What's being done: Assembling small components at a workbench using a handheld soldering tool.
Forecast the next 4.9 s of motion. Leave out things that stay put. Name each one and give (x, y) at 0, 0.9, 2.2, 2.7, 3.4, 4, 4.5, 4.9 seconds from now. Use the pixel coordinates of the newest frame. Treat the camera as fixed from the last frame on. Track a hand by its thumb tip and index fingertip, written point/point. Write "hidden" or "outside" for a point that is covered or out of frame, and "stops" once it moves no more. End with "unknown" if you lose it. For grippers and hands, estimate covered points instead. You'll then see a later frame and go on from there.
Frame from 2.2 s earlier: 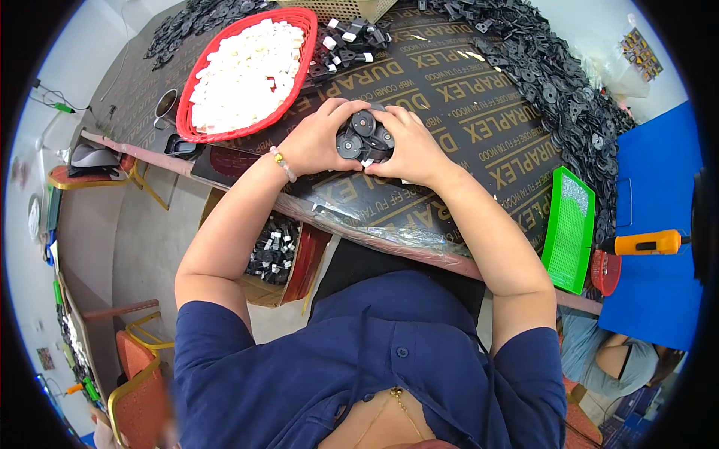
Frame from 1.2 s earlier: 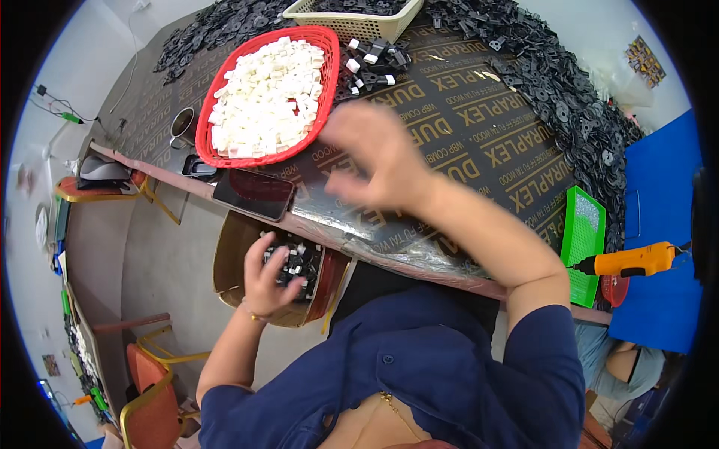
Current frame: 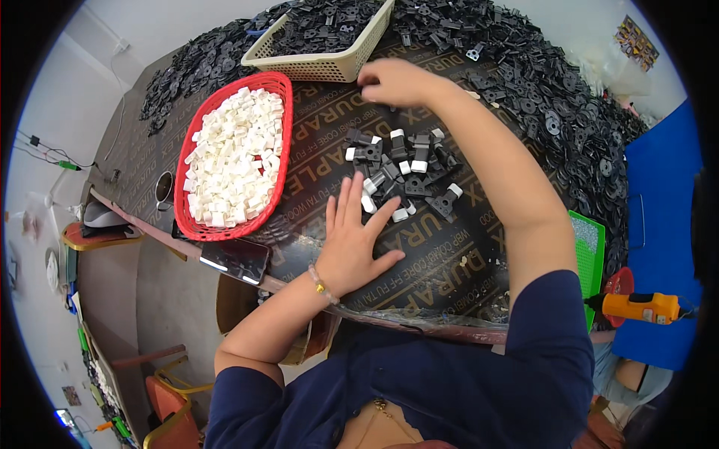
pile of black brackets with white caps: (402, 174) (372, 179) (354, 186) stops
handful of small metal nuts: hidden hidden (614, 294) (586, 285) (520, 265) stops
black bracket with white cap: hidden hidden (428, 196) (480, 202) (480, 210) (472, 217) (468, 222) (459, 219)
left hand: (397, 256)/(396, 200) (382, 250)/(384, 200) (418, 212)/(432, 192) (468, 209)/(482, 190) (471, 211)/(472, 188) (462, 208)/(480, 194) (462, 209)/(480, 201) (471, 211)/(472, 200)
right hand: (363, 98)/(362, 85) (371, 164)/(383, 133) (618, 289)/(617, 287) (527, 369)/(528, 363) (527, 257)/(525, 249) (494, 204)/(487, 182) (492, 207)/(472, 180) (521, 119)/(521, 99)

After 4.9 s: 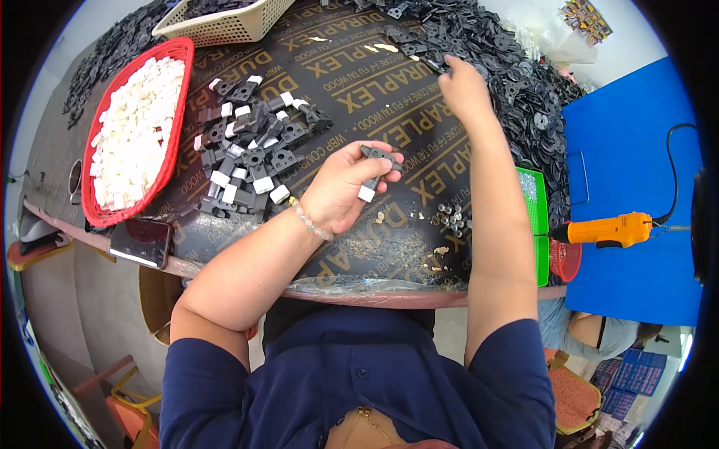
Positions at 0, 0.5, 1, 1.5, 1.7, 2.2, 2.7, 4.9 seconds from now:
black bracket with white cap: (374, 171) (373, 169) (369, 164) (374, 163) (371, 162) (377, 164) (378, 165) (374, 119)
black plastic disc: hidden hidden hidden (460, 187) (456, 183) (449, 174) (415, 167) (377, 106)
left hand: (388, 160)/(389, 149) (385, 160)/(390, 147) (380, 156)/(383, 141) (379, 151)/(380, 139) (375, 147)/(376, 136) (364, 145)/(380, 137) (364, 145)/(378, 138) (323, 119)/(329, 88)
right hand: (448, 71)/(449, 53) (456, 76)/(460, 56) (497, 95)/(491, 80) (479, 158)/(482, 140) (453, 193)/(461, 173) (454, 186)/(454, 164) (421, 165)/(424, 139) (379, 117)/(381, 90)

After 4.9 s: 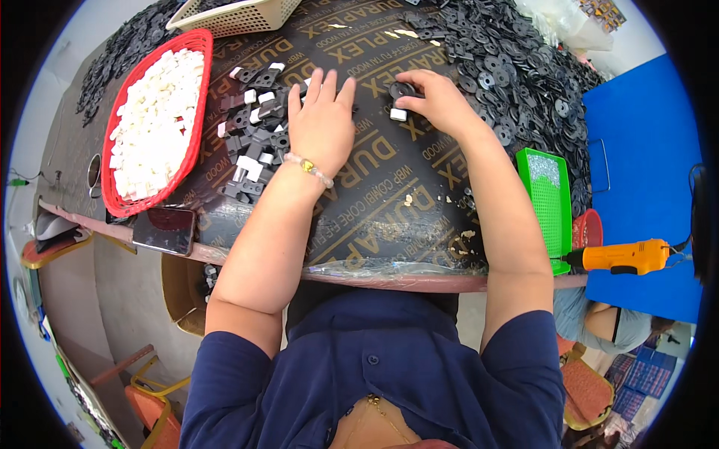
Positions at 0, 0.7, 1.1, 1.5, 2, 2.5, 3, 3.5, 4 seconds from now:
black bracket with white cap: hidden (407, 146) (403, 144) (409, 157) (397, 152) (400, 150) (406, 154) (410, 152) (442, 129)
black plastic disc: hidden hidden hidden hidden (480, 162) (426, 134) (411, 140) (416, 138) (448, 117)
small metal nut: hidden hidden (421, 136) (412, 150) (407, 145) (402, 140) hidden hidden hidden
left hand: (347, 105)/(352, 73) (410, 141)/(414, 121) (399, 126)/(415, 133) (404, 136)/(420, 136) (403, 140)/(408, 132) (387, 129)/(408, 125) (391, 130)/(414, 124) (394, 130)/(412, 118) (357, 118)/(358, 84)
right hand: (402, 102)/(403, 75) (471, 185)/(475, 179) (429, 135)/(431, 134) (476, 129)/(477, 117) (482, 164)/(484, 146) (428, 146)/(427, 123) (414, 160)/(414, 121) (412, 157)/(415, 120) (441, 122)/(451, 100)

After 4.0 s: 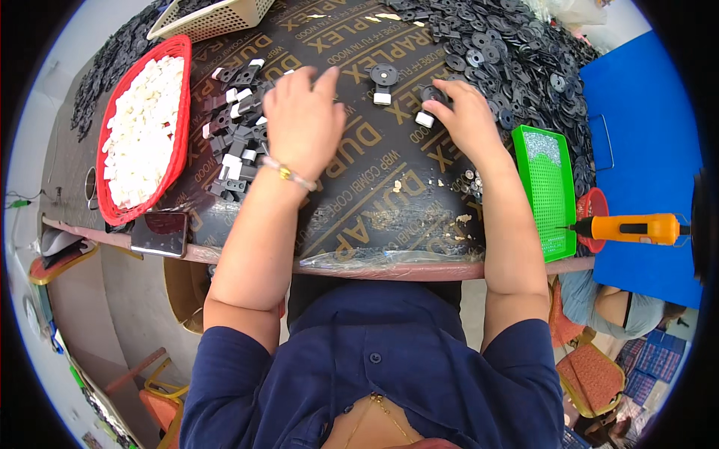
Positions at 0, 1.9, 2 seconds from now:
left hand: (338, 106)/(335, 72) (398, 129)/(402, 98) (399, 132)/(404, 100)
right hand: (427, 104)/(437, 80) (417, 115)/(412, 115) (417, 116)/(412, 116)

